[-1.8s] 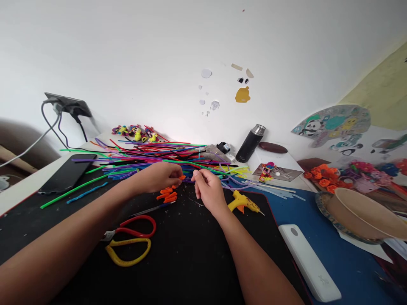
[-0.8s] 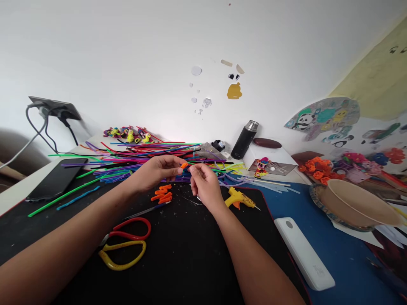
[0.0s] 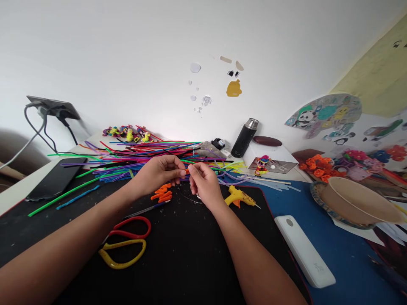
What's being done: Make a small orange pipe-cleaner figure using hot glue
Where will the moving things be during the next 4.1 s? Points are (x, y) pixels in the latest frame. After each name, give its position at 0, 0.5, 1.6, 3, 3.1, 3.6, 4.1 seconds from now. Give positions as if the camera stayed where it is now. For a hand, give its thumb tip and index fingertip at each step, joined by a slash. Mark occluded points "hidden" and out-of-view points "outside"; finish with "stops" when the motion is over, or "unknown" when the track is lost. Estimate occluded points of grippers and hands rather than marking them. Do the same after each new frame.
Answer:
left hand: (190, 173)/(183, 172) (190, 172)/(183, 171) (187, 165)/(185, 165) (187, 164)/(185, 166) (186, 165)/(183, 167) (184, 166)/(184, 162) (185, 167)/(183, 167)
right hand: (188, 164)/(190, 173) (189, 163)/(191, 173) (189, 164)/(191, 173) (185, 169)/(183, 174) (184, 170)/(183, 173) (183, 169)/(182, 173) (182, 170)/(182, 177)

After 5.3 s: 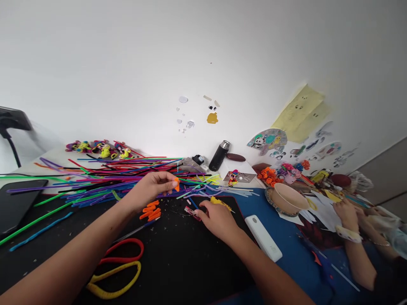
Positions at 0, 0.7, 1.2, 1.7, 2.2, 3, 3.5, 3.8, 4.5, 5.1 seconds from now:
small folded orange pipe-cleaner piece: (177, 184) (180, 208) (179, 204) (189, 207) (194, 206) (177, 178) (179, 184) (167, 174) (173, 172) (174, 176)
yellow hot glue gun: (220, 203) (217, 207) (220, 208) (220, 208) (205, 195) (189, 172) (200, 181) (198, 185) (204, 181) (203, 182)
left hand: (180, 184)/(176, 186) (182, 208)/(181, 210) (182, 204)/(179, 207) (194, 209)/(191, 210) (198, 204)/(196, 205) (182, 178)/(175, 181) (183, 182)/(177, 184) (170, 173)/(165, 174) (177, 171)/(170, 171) (177, 176)/(170, 175)
right hand: (195, 210)/(198, 207) (201, 223)/(205, 219) (206, 219)/(207, 215) (207, 223)/(208, 218) (193, 214)/(192, 209) (180, 187)/(185, 181) (189, 187)/(183, 191) (193, 185)/(183, 189) (202, 179)/(190, 184) (199, 181)/(189, 191)

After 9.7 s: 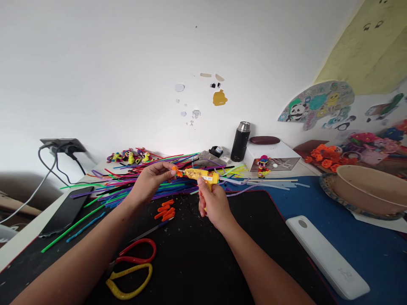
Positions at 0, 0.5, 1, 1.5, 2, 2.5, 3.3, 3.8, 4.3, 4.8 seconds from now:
small folded orange pipe-cleaner piece: (177, 171) (176, 170) (175, 169) (175, 169) (174, 168) (173, 168) (174, 169) (174, 169) (173, 168) (162, 159)
yellow hot glue gun: (203, 177) (203, 177) (203, 177) (203, 177) (202, 177) (202, 178) (204, 177) (203, 177) (201, 179) (196, 181)
left hand: (179, 171)/(175, 171) (177, 171)/(174, 170) (177, 170)/(173, 170) (177, 170)/(173, 170) (176, 170)/(172, 169) (174, 168)/(171, 169) (176, 170)/(172, 170) (175, 170)/(172, 170) (175, 169)/(172, 169) (162, 159)/(160, 160)
right hand: (197, 176)/(201, 198) (197, 177)/(202, 202) (197, 177)/(202, 203) (198, 176)/(204, 203) (196, 178)/(202, 206) (195, 178)/(202, 207) (197, 177)/(201, 201) (197, 177)/(197, 196) (194, 179)/(191, 196) (190, 184)/(188, 197)

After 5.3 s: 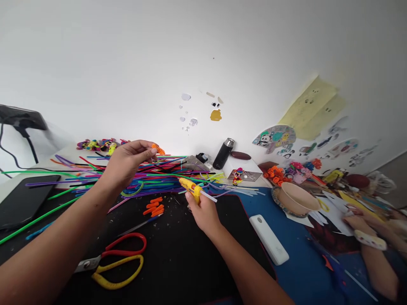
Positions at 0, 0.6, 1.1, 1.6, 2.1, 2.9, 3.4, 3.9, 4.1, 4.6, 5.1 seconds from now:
small folded orange pipe-cleaner piece: (158, 150) (156, 149) (156, 149) (158, 151) (157, 150) (164, 159) (181, 184) (186, 186) stops
yellow hot glue gun: (192, 188) (184, 216) (170, 237) (170, 243) stops
small folded orange pipe-cleaner piece: hidden hidden hidden hidden hidden (161, 194) (188, 184) (187, 186) (186, 186) stops
left hand: (159, 150)/(156, 150) (158, 149)/(156, 150) (159, 150)/(156, 151) (160, 151)/(157, 152) (158, 150)/(157, 151) (167, 158)/(162, 160) (184, 184)/(179, 184) (188, 187)/(184, 186) (189, 187)/(184, 185) (190, 187)/(184, 187) (191, 188)/(189, 186)
right hand: (187, 192)/(187, 196) (184, 224)/(185, 220) (175, 246)/(177, 233) (170, 219)/(169, 221) (160, 211)/(159, 213) (162, 192)/(163, 196) (189, 182)/(189, 184) (188, 183)/(187, 186) stops

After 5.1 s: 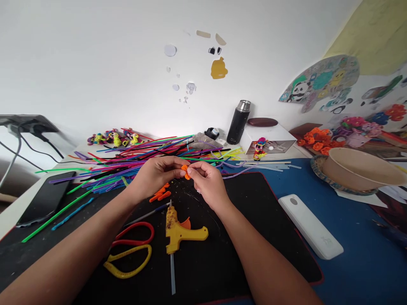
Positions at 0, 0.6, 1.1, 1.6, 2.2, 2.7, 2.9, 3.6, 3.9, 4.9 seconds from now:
left hand: (190, 173)/(190, 169) (185, 167)/(180, 164) (187, 169)/(182, 167) (187, 170)/(182, 170) (183, 163)/(183, 165) (182, 172)/(185, 165) (183, 170)/(183, 169) (185, 168)/(180, 168) (186, 170)/(181, 172) (185, 168)/(181, 169)
right hand: (186, 168)/(189, 172) (183, 170)/(185, 164) (184, 170)/(183, 172) (184, 171)/(183, 178) (187, 164)/(186, 181) (188, 163)/(186, 183) (188, 162)/(184, 184) (178, 175)/(179, 171) (179, 175)/(179, 181) (183, 174)/(181, 168)

